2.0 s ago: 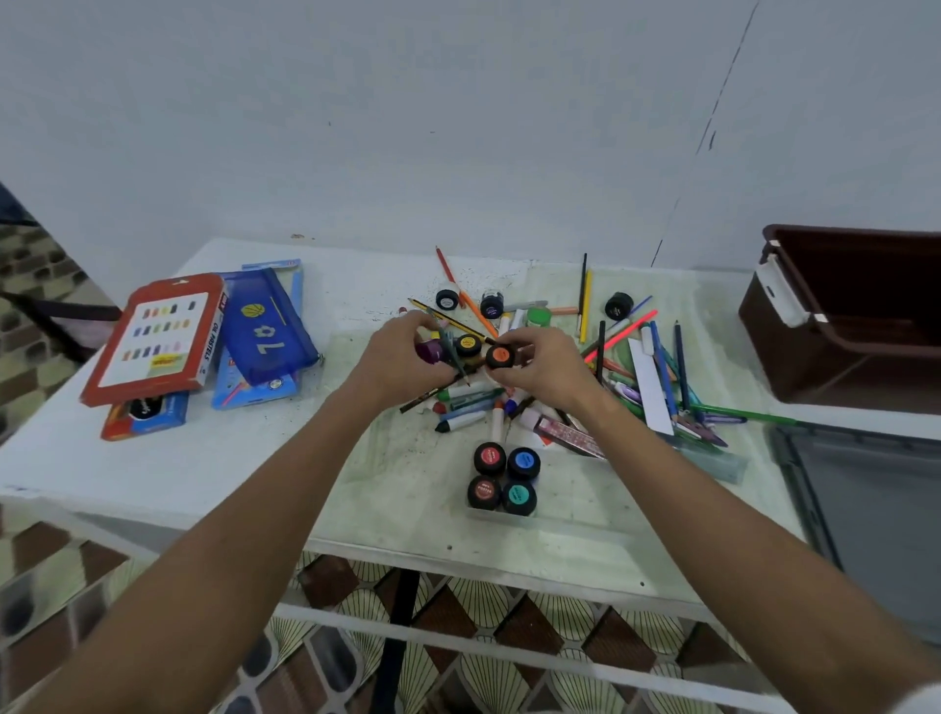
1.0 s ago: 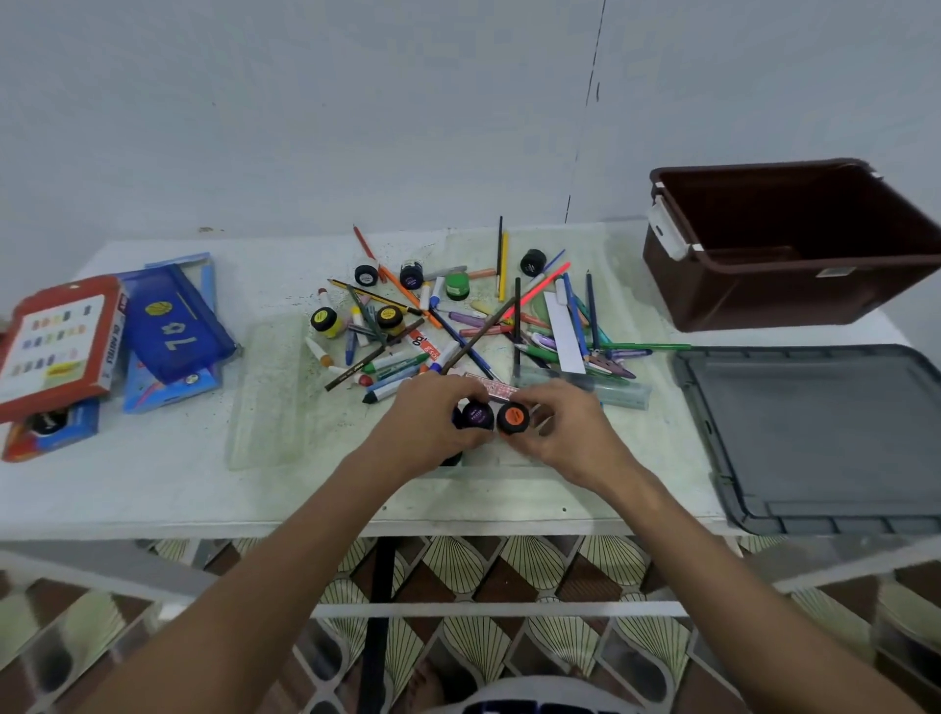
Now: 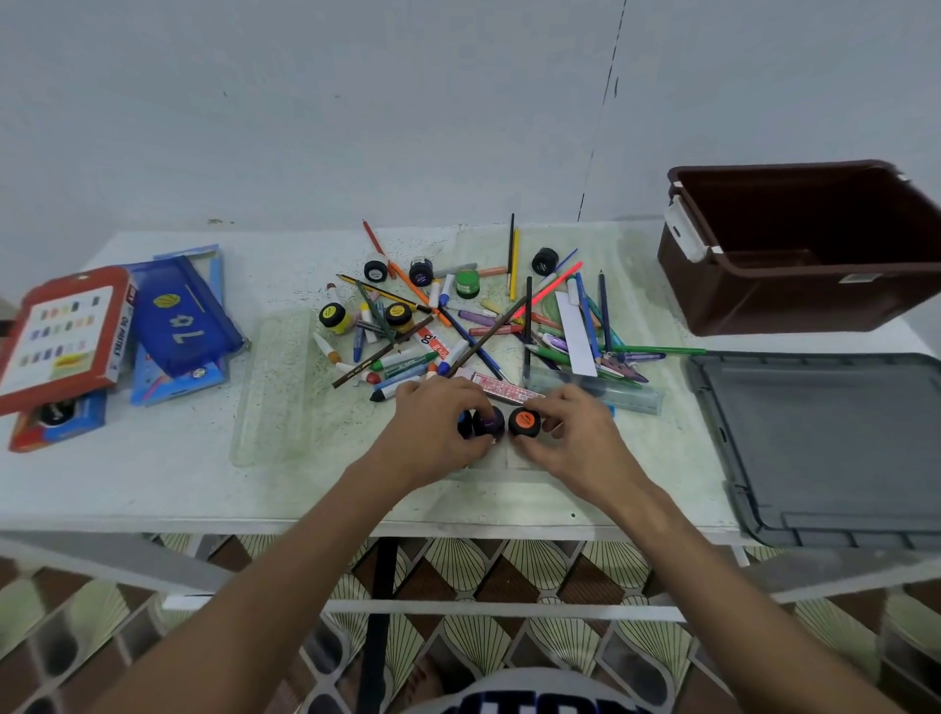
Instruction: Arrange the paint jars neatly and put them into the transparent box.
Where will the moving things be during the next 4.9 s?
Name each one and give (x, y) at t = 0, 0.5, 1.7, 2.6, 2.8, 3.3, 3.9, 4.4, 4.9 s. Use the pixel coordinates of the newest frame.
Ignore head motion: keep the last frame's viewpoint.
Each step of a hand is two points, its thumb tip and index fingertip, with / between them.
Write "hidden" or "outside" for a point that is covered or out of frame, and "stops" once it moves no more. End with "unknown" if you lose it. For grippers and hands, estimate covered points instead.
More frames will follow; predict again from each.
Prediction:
lemon yellow paint jar: (335, 317) (335, 317) (385, 314) (489, 447) stops
golden yellow paint jar: (398, 314) (398, 314) (435, 304) (529, 448) (523, 452) stops
white paint jar: (375, 271) (375, 271) (375, 271) (375, 271) (375, 271) (375, 271) (375, 271) (370, 266) (433, 299)
dark blue paint jar: (421, 272) (421, 272) (421, 272) (421, 272) (421, 272) (421, 272) (421, 272) (420, 265) (494, 299)
left hand: (493, 434)/(492, 418) (468, 393)/(464, 369) (403, 329)/(394, 303) (509, 469)/(498, 432) (509, 473)/(496, 424) (494, 428)/(485, 402) (376, 262)/(355, 240) (385, 268)/(369, 252) (448, 309)/(440, 285)
right hand: (512, 431)/(514, 415) (489, 409)/(502, 368) (428, 323)/(429, 293) (520, 474)/(523, 434) (516, 475)/(521, 432) (518, 442)/(525, 413) (413, 279)/(426, 255) (407, 263)/(425, 256) (480, 316)/(479, 285)

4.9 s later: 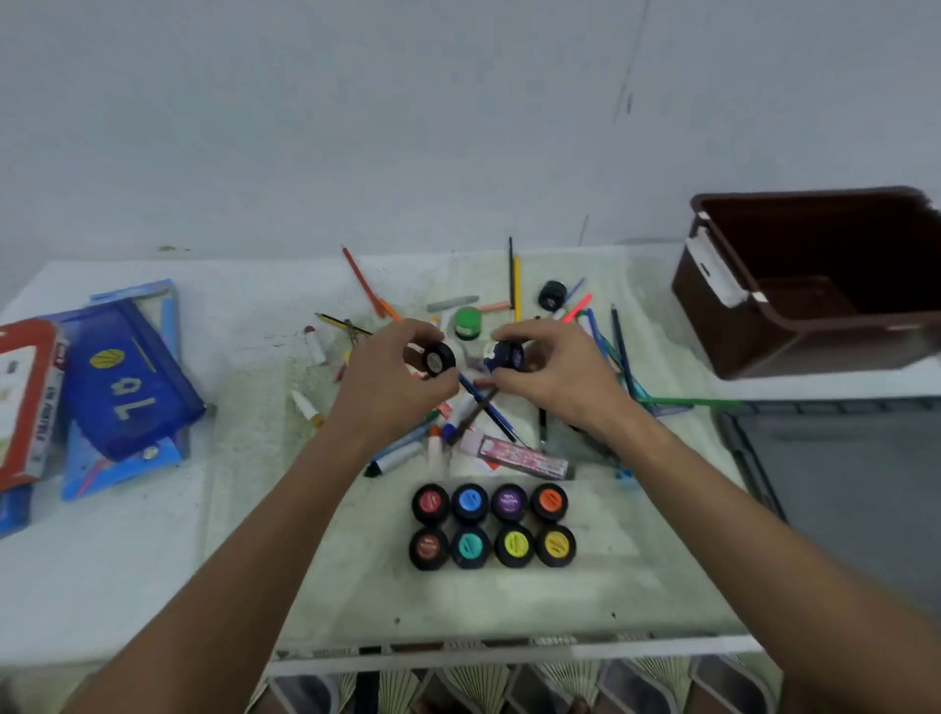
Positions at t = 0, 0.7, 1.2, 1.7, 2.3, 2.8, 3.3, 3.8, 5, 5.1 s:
white paint jar: (437, 358) (585, 496) stops
dark blue paint jar: (507, 355) (630, 495) stops
green paint jar: (468, 321) (468, 321) (468, 321) (468, 321) (469, 314) (573, 424) (619, 540) (605, 540) hidden hidden
black paint jar: (551, 294) (551, 294) (551, 294) (551, 294) (552, 282) (648, 426) (659, 541) (645, 534) hidden hidden
left hand: (455, 370)/(444, 340) (603, 517)/(597, 474) (613, 509)/(595, 473) (475, 324)/(460, 283) (484, 329)/(473, 303) (591, 440)/(588, 416) (642, 568)/(622, 536) (626, 565)/(605, 539) (294, 551)/(186, 523) (302, 547)/(172, 529)
right hand: (493, 377)/(490, 339) (628, 521)/(622, 473) (614, 526)/(618, 459) (582, 308)/(569, 278) (550, 292)/(544, 266) (638, 466)/(636, 414) (644, 573)/(646, 510) (636, 572)/(629, 490) (336, 477)/(324, 422) (311, 462)/(298, 400)

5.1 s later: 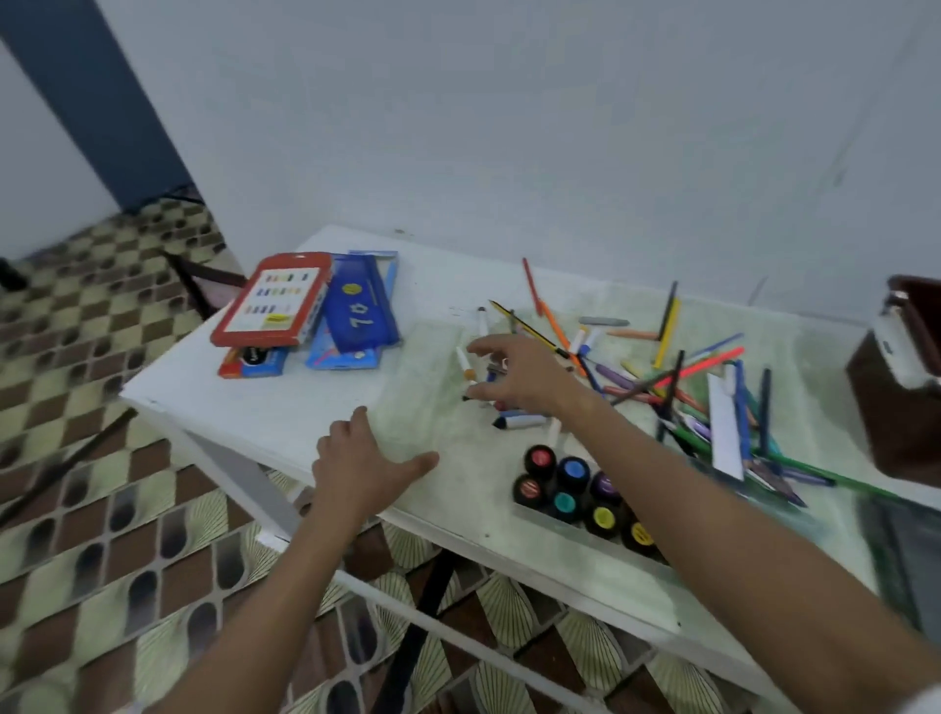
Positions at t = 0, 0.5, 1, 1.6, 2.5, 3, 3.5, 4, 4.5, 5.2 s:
purple paint jar: (606, 486) (606, 486) (606, 486) (606, 486) (606, 486) (606, 486) (606, 486) (607, 482) (810, 348) outside
orange paint jar: (644, 498) (644, 498) (644, 498) (644, 498) (644, 498) (644, 498) (644, 498) (645, 496) (869, 365) outside
lemon yellow paint jar: (603, 518) (603, 518) (603, 518) (603, 518) (603, 518) (603, 518) (603, 518) (601, 515) (803, 386) outside
golden yellow paint jar: (640, 534) (640, 534) (640, 534) (640, 534) (640, 534) (640, 534) (640, 534) (639, 530) (865, 404) outside
white paint jar: (684, 512) (684, 512) (684, 512) (684, 512) (684, 512) (684, 512) (684, 512) (683, 511) (933, 382) outside
dark blue paint jar: (726, 527) (726, 527) (726, 527) (726, 527) (726, 527) (726, 527) (726, 527) (726, 525) outside outside
green paint jar: hidden (681, 549) (681, 549) (681, 549) (681, 549) (681, 549) (681, 549) (683, 548) (936, 426) outside
black paint jar: hidden hidden (723, 567) (723, 567) (723, 567) (723, 567) (723, 567) (725, 565) outside outside
red paint jar: (540, 461) (540, 461) (540, 461) (540, 461) (540, 461) (540, 461) (540, 461) (539, 457) (705, 322) outside
light blue paint jar: (573, 473) (573, 473) (573, 473) (573, 473) (573, 473) (573, 473) (573, 473) (572, 469) (761, 333) outside
brown paint jar: (529, 490) (529, 490) (529, 490) (529, 490) (529, 490) (529, 490) (529, 490) (527, 487) (692, 354) outside
teal paint jar: (565, 504) (565, 504) (565, 504) (565, 504) (565, 504) (565, 504) (565, 504) (562, 500) (748, 368) outside
transparent paint box base: (615, 518) (615, 518) (615, 518) (615, 518) (615, 518) (615, 518) (615, 518) (621, 515) (828, 394) outside
transparent paint box lid: (419, 386) (419, 386) (492, 360) (652, 488) (627, 506) (625, 508) (623, 505) (623, 506) (851, 377) outside
left hand: (436, 451)/(360, 406) (409, 441)/(353, 409) (451, 419)/(431, 349) (548, 490)/(573, 395) (526, 515)/(549, 434) (516, 463)/(508, 451) (519, 466)/(521, 455) (540, 519)/(535, 453) (702, 402)/(699, 335) outside
right hand: (464, 391)/(467, 347) (431, 375)/(429, 309) (546, 368)/(555, 292) (755, 587)/(786, 491) (707, 598)/(741, 501) (742, 558)/(736, 562) (733, 562)/(749, 542) (681, 580)/(740, 535) outside outside

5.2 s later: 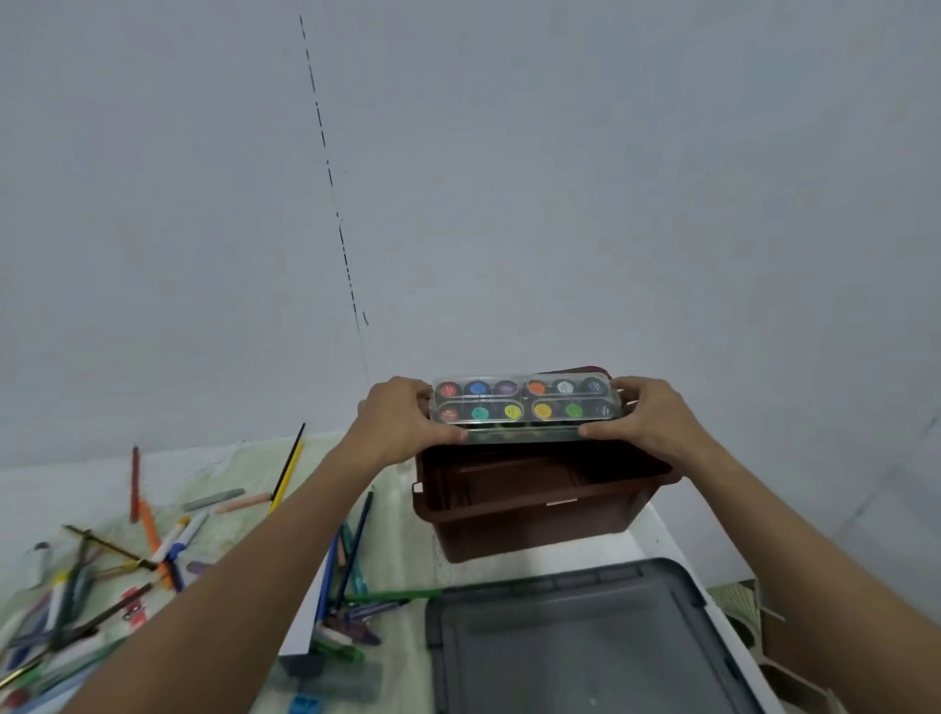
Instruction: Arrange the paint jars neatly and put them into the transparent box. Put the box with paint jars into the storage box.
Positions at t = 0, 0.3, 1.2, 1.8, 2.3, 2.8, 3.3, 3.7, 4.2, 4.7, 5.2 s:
purple paint jar: (507, 389) (509, 399) (501, 436) (496, 436) (435, 452) hidden hidden hidden hidden hidden hidden
orange paint jar: (537, 387) (535, 398) (525, 433) (519, 434) (456, 451) hidden hidden hidden hidden hidden hidden
lemon yellow paint jar: (513, 411) (514, 422) (507, 455) (502, 457) (445, 472) hidden hidden hidden hidden hidden hidden
golden yellow paint jar: (543, 411) (542, 421) (532, 452) (525, 454) (465, 470) hidden hidden hidden hidden hidden hidden
white paint jar: (565, 387) (562, 396) (549, 430) (542, 432) (475, 449) hidden hidden hidden hidden hidden hidden
dark blue paint jar: (594, 386) (587, 395) hidden hidden (496, 447) hidden hidden hidden hidden hidden hidden
green paint jar: (573, 411) (570, 421) (557, 449) (524, 458) (486, 468) hidden hidden hidden hidden hidden hidden
black paint jar: (600, 411) (592, 417) hidden hidden (505, 467) hidden hidden hidden hidden hidden hidden
light blue paint jar: (478, 389) (482, 399) (478, 438) (472, 438) (414, 454) hidden hidden hidden hidden hidden hidden
teal paint jar: (479, 412) (485, 424) (481, 458) (478, 460) (423, 474) hidden hidden hidden hidden hidden hidden
transparent paint box base: (525, 411) (523, 421) (515, 456) (508, 456) stops
transparent paint box lid: (525, 402) (523, 412) (515, 448) stops
left hand: (472, 434)/(446, 408) (473, 437)/(453, 409) (460, 469)/(444, 440) (466, 435)/(458, 419) (192, 498)/(198, 477) outside outside outside outside outside outside
right hand: (578, 432)/(589, 400) (571, 443)/(583, 406) (567, 460)/(573, 440) (541, 443)/(545, 426) (234, 478)/(226, 468) outside outside outside outside outside outside

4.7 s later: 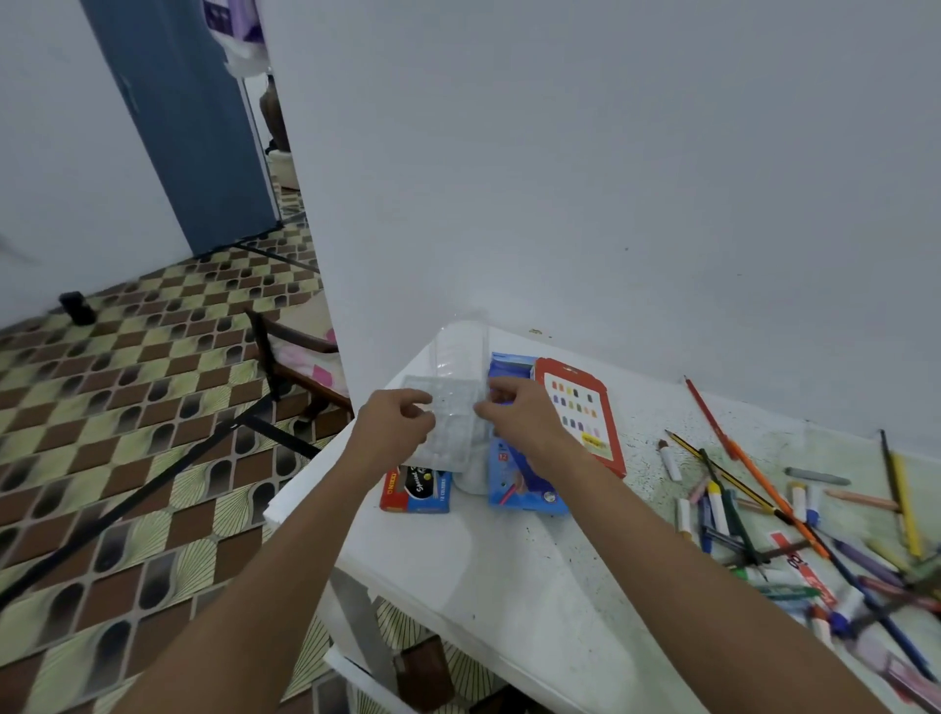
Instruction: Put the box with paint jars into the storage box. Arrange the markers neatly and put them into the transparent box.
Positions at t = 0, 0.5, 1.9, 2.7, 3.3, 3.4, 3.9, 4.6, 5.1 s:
transparent marker tray: (460, 380) (668, 391) outside outside stops
white marker with black cap: (757, 614) (757, 614) (757, 614) (762, 611) (744, 593) (737, 606) (716, 681) (726, 673) (727, 678)
white marker with orange cap: (820, 626) (820, 626) (820, 626) (821, 628) (825, 636) (812, 663) (768, 687) (752, 685) (750, 691)
left hand: (428, 414)/(430, 396) (617, 350)/(592, 331) outside/(771, 642) (776, 631)/(751, 609) (753, 584)/(765, 577) (746, 581)/(762, 578) (767, 661)/(744, 665) outside/(741, 665) (742, 705)/(743, 679)
right hand: (479, 406)/(478, 394) (702, 441)/(695, 417) outside (822, 644)/(842, 656) (843, 670)/(846, 654) (832, 699)/(833, 678) (776, 708)/(770, 677) (771, 712)/(748, 663) outside/(750, 664)

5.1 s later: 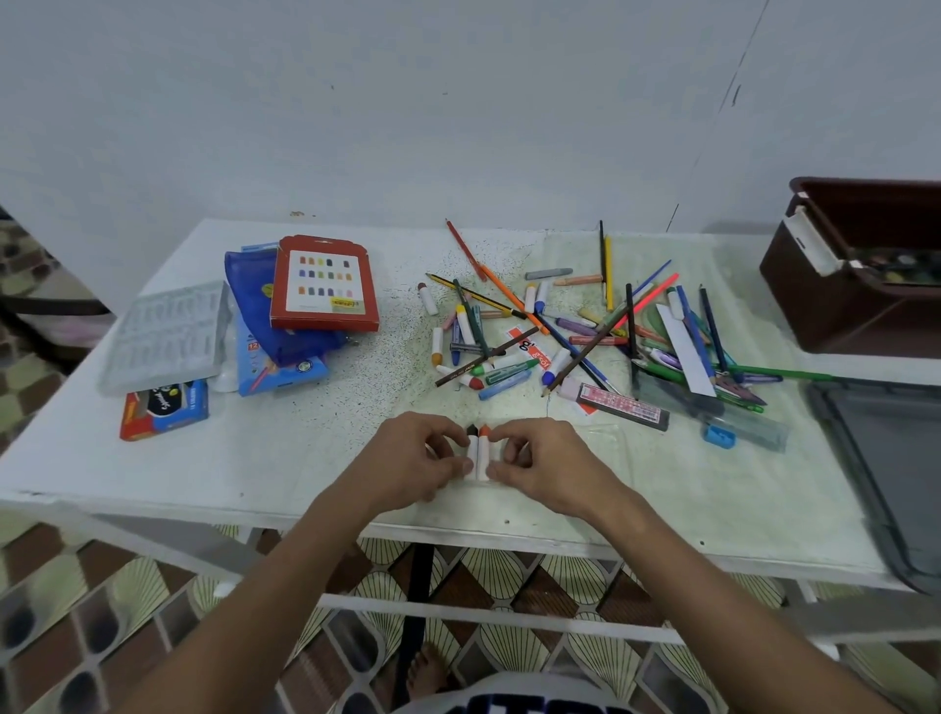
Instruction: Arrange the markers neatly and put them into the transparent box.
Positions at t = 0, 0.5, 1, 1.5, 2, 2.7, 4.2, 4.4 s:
white marker with ochre cap: (437, 346) (437, 346) (428, 353) (428, 348) (480, 430) (494, 452) stops
white marker with blue cap: (556, 368) (556, 368) (552, 371) (555, 367) (529, 435) (508, 453) (512, 444) (512, 444)
white marker with red cap: (462, 377) (462, 377) (462, 377) (462, 377) (462, 377) (462, 377) (442, 360) (421, 349)
left hand: (470, 463)/(472, 445) (410, 359)/(420, 336) (430, 352)/(439, 343) (434, 354)/(430, 345) (490, 433)/(485, 429) (492, 448)/(492, 423) (431, 362)/(433, 352) (422, 354)/(422, 342)
right hand: (486, 466)/(482, 432) (521, 377)/(513, 357) (565, 377)/(543, 362) (551, 378)/(538, 361) (514, 449)/(521, 428) (516, 452)/(512, 433) (510, 369)/(509, 362) (517, 362)/(521, 350)

